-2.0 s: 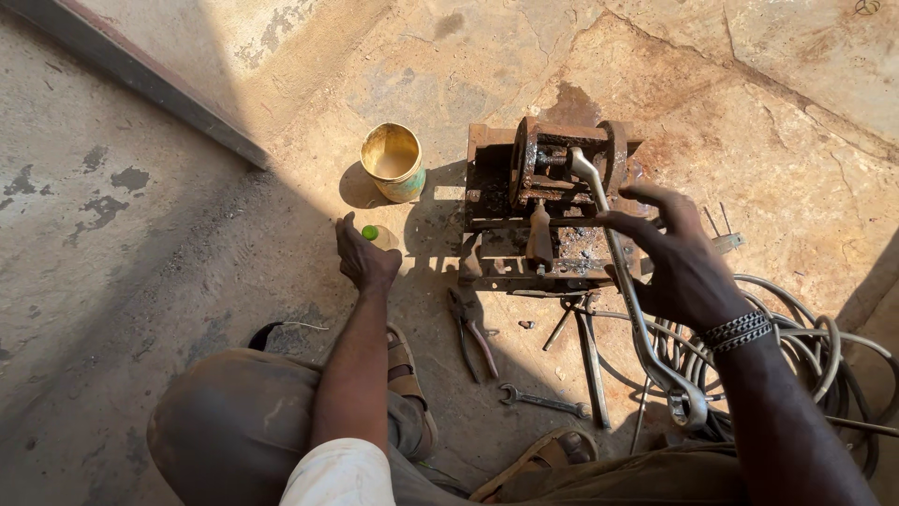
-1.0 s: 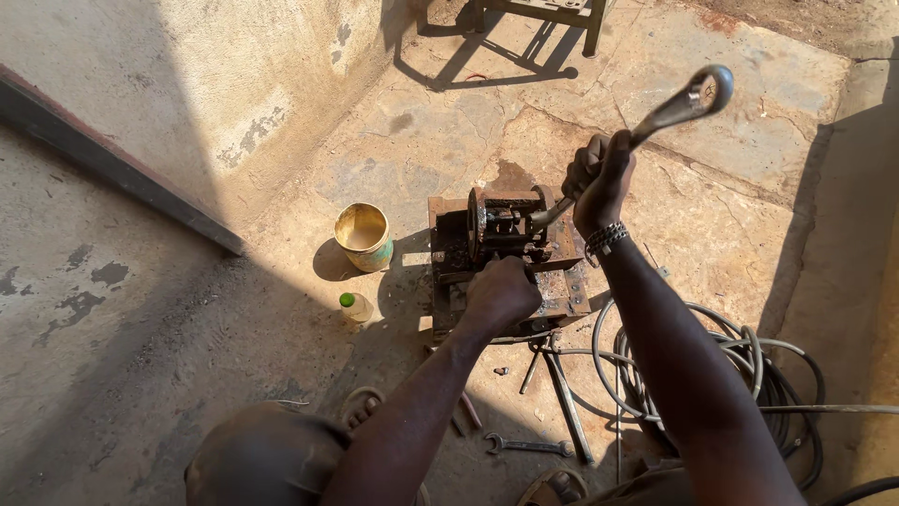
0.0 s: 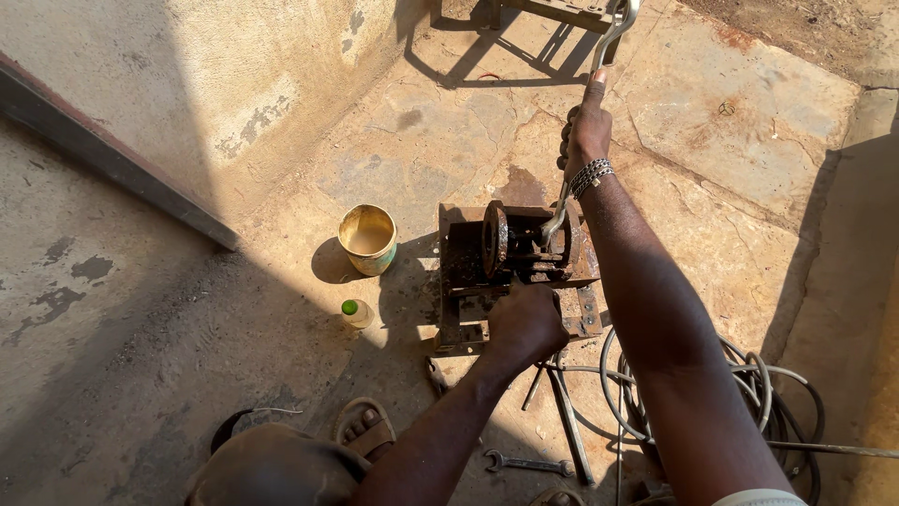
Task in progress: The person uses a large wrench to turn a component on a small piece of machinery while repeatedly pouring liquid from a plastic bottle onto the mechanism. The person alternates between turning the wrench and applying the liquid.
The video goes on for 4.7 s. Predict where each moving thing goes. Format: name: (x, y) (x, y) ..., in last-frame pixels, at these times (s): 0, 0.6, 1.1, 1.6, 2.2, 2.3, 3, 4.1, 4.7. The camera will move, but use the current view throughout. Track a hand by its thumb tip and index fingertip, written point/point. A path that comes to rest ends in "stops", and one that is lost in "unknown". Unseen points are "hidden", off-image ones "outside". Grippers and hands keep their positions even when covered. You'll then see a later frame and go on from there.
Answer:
large silver ring wrench: (587, 119) (601, 116) (594, 115) (597, 114) (606, 128) (607, 120) (644, 197) (589, 356) (579, 127)
left hand: (555, 331)/(542, 309) (552, 330)/(538, 309) (550, 331)/(538, 308) (552, 333)/(543, 321) (550, 324)/(546, 310) (543, 320)/(552, 311) (533, 304)/(546, 303) (543, 313)/(548, 313) (545, 312)/(550, 311)
right hand: (608, 72)/(583, 120) (618, 82)/(592, 132) (612, 84)/(587, 133) (616, 83)/(590, 131) (628, 74)/(606, 83) outside/(651, 3) (772, 112)/(711, 146) (550, 352)/(580, 350) (605, 66)/(581, 118)

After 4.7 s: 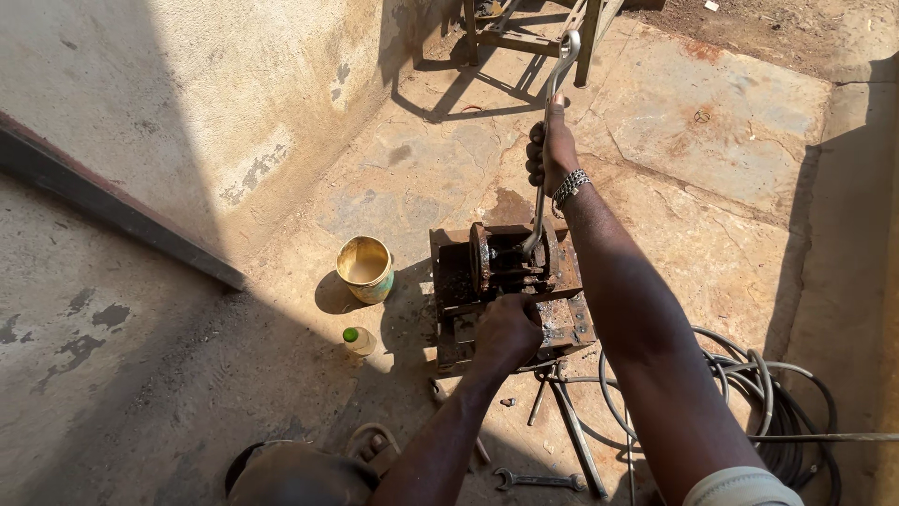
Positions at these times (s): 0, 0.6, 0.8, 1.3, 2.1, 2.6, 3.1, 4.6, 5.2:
large silver ring wrench: (546, 148) (542, 145) (536, 140) (529, 145) (533, 148) (562, 208) (567, 351) (569, 352) (557, 342)
small plastic bottle with green cap: (358, 340) (358, 340) (358, 340) (358, 340) (358, 340) (358, 340) (358, 340) (354, 322) (452, 206)
left hand: (531, 322)/(536, 321) (531, 324)/(537, 324) (532, 321)/(536, 320) (532, 323)/(535, 321) (518, 321)/(524, 317) (516, 315)/(524, 309) (517, 311)/(525, 309) (375, 306)/(336, 306) (451, 211)/(456, 206)
right hand: (563, 91)/(548, 139) (553, 89)/(544, 136) (546, 89)/(537, 137) (531, 88)/(525, 137) (519, 108)/(519, 153) (537, 201)/(543, 215) (531, 350)/(549, 339) (524, 323)/(553, 330) (520, 326)/(529, 326)

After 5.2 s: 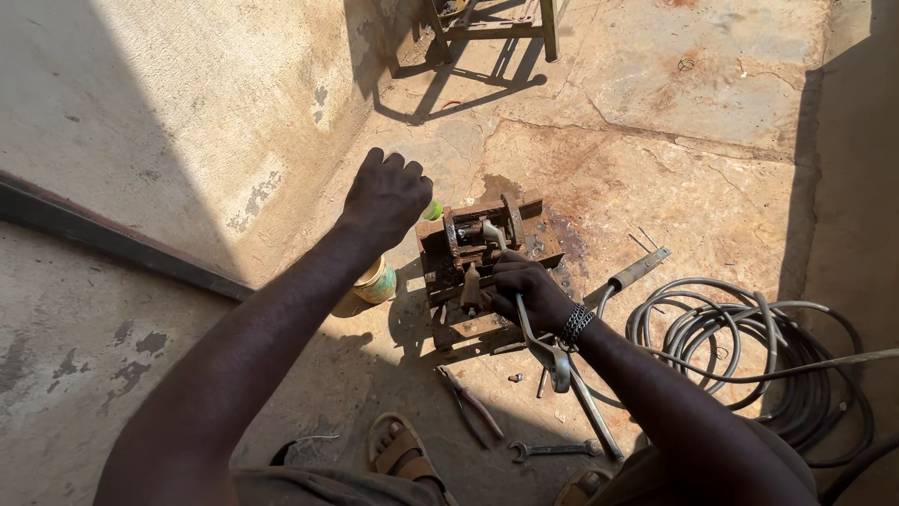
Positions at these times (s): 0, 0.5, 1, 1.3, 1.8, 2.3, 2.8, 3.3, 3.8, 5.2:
large silver ring wrench: (521, 306) (516, 307) (518, 306) (525, 309) (541, 302) (542, 300) (532, 303) (526, 303) (524, 303) (536, 304)
small plastic bottle with green cap: (407, 197) (410, 181) (426, 199) (385, 256) (393, 252) (396, 255) (411, 231) (434, 220) hidden (365, 348)
left hand: (403, 200)/(408, 196) (428, 210)/(425, 204) (419, 213)/(426, 199) (392, 272)/(387, 236) (391, 265)/(390, 240) (385, 259)/(394, 243) (422, 242)/(409, 210) (431, 226)/(433, 202) (494, 194)/(493, 166) (384, 341)/(350, 347)
right hand: (484, 297)/(493, 296) (481, 299)/(502, 302) (482, 300)/(498, 302) (487, 298)/(507, 295) (496, 284)/(520, 291) (498, 282)/(526, 291) (488, 286)/(512, 290) (486, 289)/(509, 294) (486, 292)/(507, 295) (492, 291)/(519, 296)

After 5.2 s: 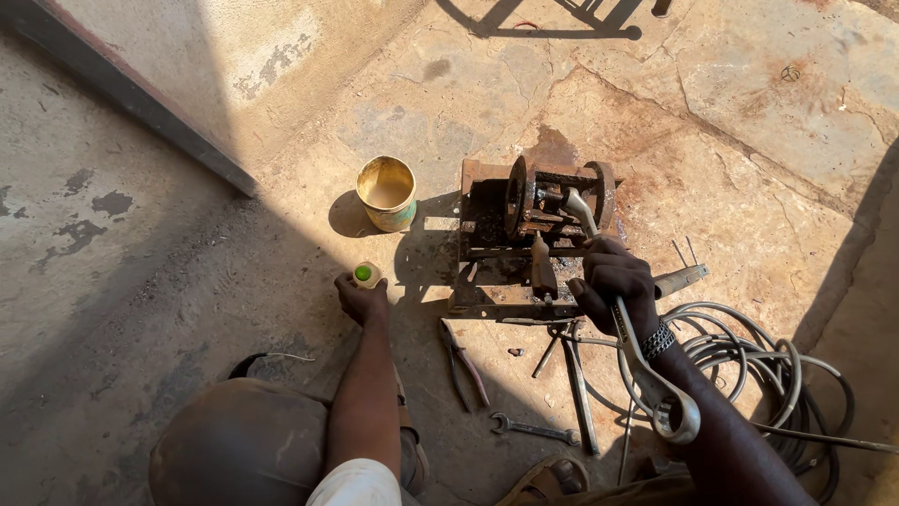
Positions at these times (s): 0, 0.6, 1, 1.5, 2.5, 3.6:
large silver ring wrench: (620, 309) (613, 301) (689, 283) (646, 79) stops
left hand: (388, 277)/(349, 272) (434, 227)/(417, 222) (565, 262)/(530, 225) (572, 264)/(571, 255) (572, 271)/(575, 266) (570, 274)/(572, 271)
right hand: (569, 278)/(599, 294) (574, 265)/(594, 282) (676, 239)/(650, 267) (662, 27)/(641, 84) (664, 29)/(648, 82) (665, 27)/(648, 82)

